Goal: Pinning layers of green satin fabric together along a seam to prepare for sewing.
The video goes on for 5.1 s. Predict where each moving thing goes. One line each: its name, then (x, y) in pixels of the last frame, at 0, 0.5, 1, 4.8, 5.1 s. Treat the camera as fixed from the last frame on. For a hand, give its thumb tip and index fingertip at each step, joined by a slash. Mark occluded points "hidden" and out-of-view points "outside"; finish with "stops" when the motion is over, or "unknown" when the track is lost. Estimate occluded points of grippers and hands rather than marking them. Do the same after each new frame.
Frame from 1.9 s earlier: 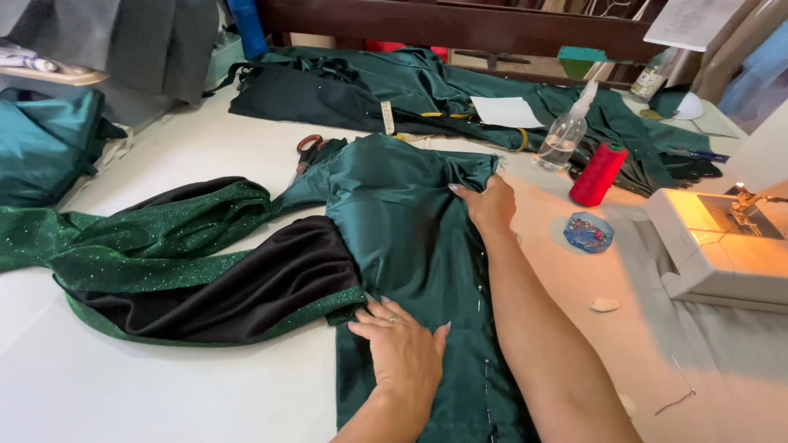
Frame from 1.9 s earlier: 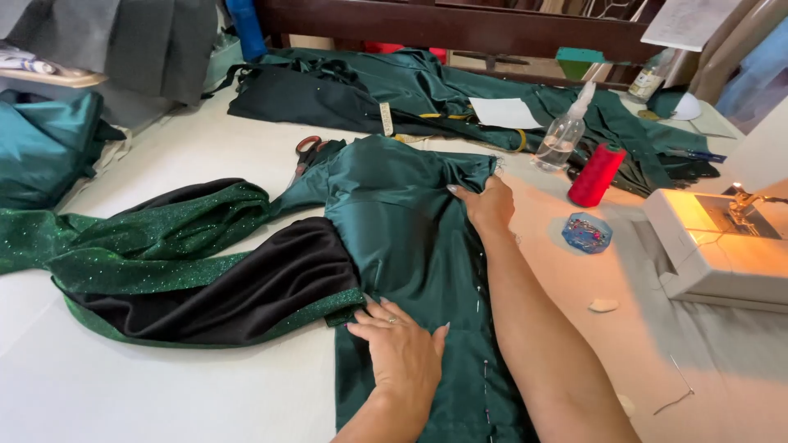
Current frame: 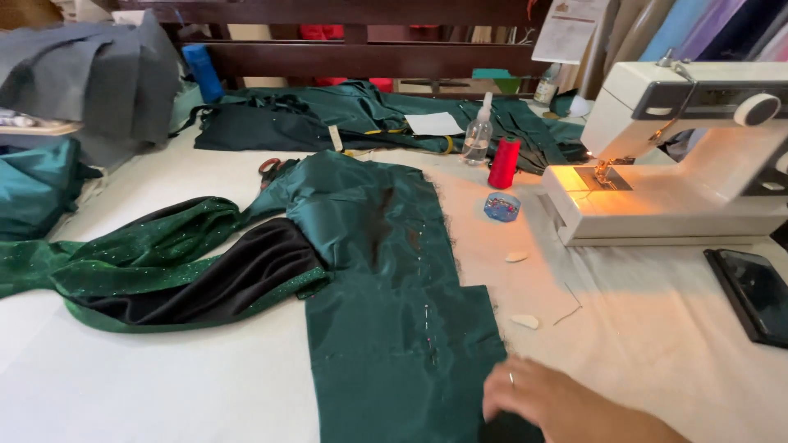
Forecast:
green satin dress: (376, 283) (403, 282) (402, 289) (373, 269) (373, 269)
straight pin: hidden hidden hidden (490, 192) (431, 271)
right hand: outside/(488, 424) outside/(504, 442) outside/(513, 428) (492, 196)/(488, 190) (435, 261)/(433, 260)

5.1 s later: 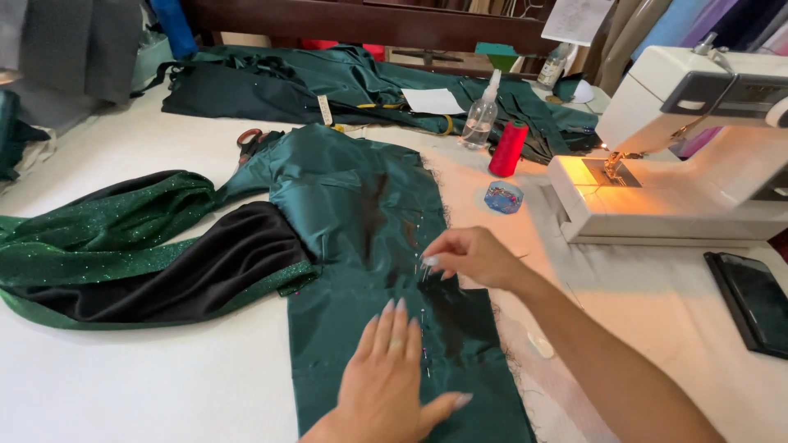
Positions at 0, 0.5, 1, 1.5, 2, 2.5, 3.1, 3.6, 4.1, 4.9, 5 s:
left hand: (470, 398)/(414, 320) (480, 379)/(425, 295) (479, 376)/(425, 297) (478, 375)/(426, 296) (477, 374)/(426, 297) (475, 378)/(428, 317) (476, 377)/(431, 313) stops
right hand: (431, 259)/(428, 257) (425, 266)/(418, 268) (423, 265)/(417, 268) (425, 264)/(418, 268) (420, 269)/(415, 271) (420, 264)/(417, 266) (419, 264)/(417, 265) (419, 264)/(417, 265) (415, 266)/(418, 268) (423, 264)/(419, 266) (423, 263)/(420, 264)

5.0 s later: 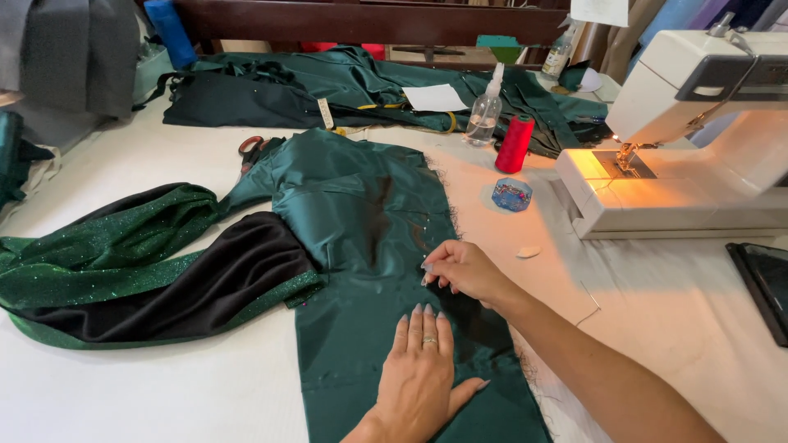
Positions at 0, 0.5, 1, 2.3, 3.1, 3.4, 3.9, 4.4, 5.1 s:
right hand: (430, 267)/(426, 268) (429, 266)/(423, 267) (425, 283)/(420, 282) (439, 238)/(441, 235) (426, 186)/(440, 191) (431, 182)/(447, 174) (485, 176)/(484, 181) (520, 192)/(514, 198) (520, 200)/(522, 206)

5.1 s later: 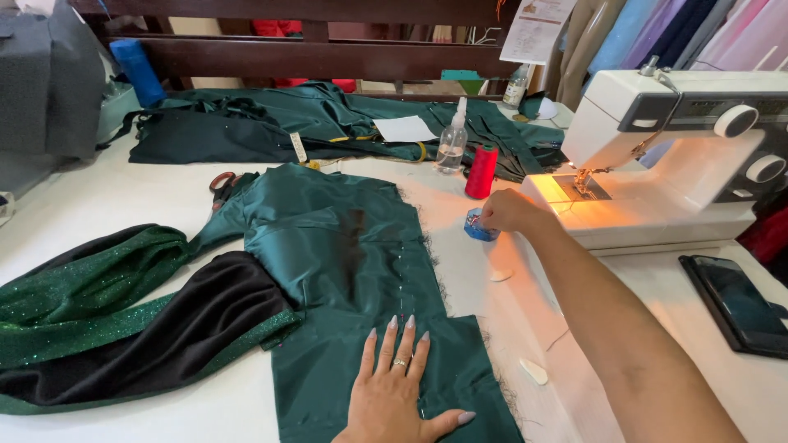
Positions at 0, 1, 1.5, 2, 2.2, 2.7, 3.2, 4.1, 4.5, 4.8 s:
straight pin: hidden (482, 212) (492, 219) (497, 214) (483, 294) outside stops
right hand: (491, 224)/(493, 229) (490, 218)/(484, 210) (498, 210)/(494, 204) (502, 208)/(500, 205) (485, 281)/(481, 275) outside outside outside outside outside

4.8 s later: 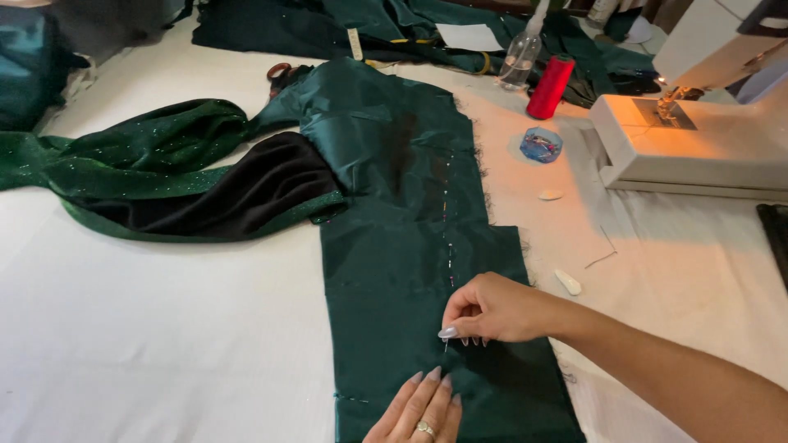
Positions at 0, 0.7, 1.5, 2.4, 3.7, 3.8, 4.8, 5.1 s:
straight pin: (446, 343) (445, 345) (443, 358) stops
left hand: (457, 418)/(462, 397) (448, 401)/(458, 390) (454, 396)/(452, 396) (453, 371)/(416, 287) (499, 391)/(453, 293) (493, 399)/(445, 296) unknown
right hand: (444, 334)/(446, 340) (443, 334)/(452, 343) (457, 354)/(436, 343) (449, 340)/(445, 290) (505, 344)/(509, 314) (511, 359)/(522, 335) outside/(539, 438) (521, 421)/(511, 399)

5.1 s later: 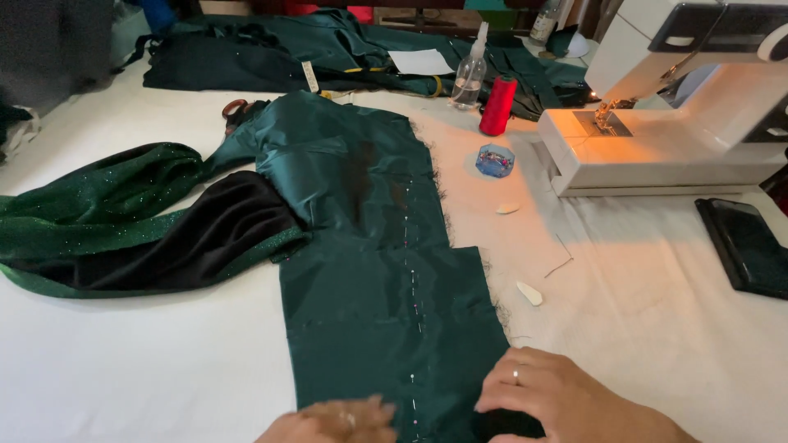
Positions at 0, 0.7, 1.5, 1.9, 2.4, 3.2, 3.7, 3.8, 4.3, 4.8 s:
straight pin: (414, 282) (414, 282) (414, 282) (409, 276) (409, 279) (413, 254) (407, 271) stops
left hand: outside/(405, 409) (460, 415)/(417, 330) (423, 356)/(410, 293) (427, 358)/(411, 290) (437, 378)/(414, 289) (436, 379)/(416, 291) (440, 371)/(411, 308) stops
right hand: (488, 442)/(478, 420) (422, 314)/(423, 315) (426, 274)/(429, 275) (410, 266)/(413, 270) (408, 272)/(412, 275) (412, 244)/(416, 247) (406, 260)/(409, 263) (404, 260)/(409, 263) (401, 259)/(405, 260) (404, 264)/(403, 266)

